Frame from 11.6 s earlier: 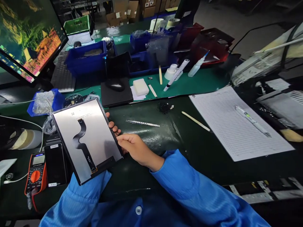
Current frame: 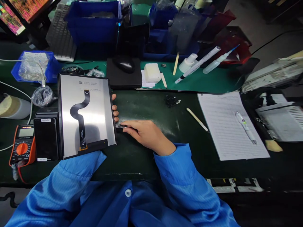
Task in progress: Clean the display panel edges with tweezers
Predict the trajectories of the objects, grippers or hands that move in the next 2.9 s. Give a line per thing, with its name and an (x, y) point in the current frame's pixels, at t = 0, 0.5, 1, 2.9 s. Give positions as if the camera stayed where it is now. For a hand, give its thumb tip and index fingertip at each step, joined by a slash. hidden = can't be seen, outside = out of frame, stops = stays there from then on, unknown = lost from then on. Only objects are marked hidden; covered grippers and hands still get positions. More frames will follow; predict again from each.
left hand: (114, 97)/(111, 108) (114, 95)/(111, 107) (113, 97)/(112, 107) (110, 98)/(116, 98)

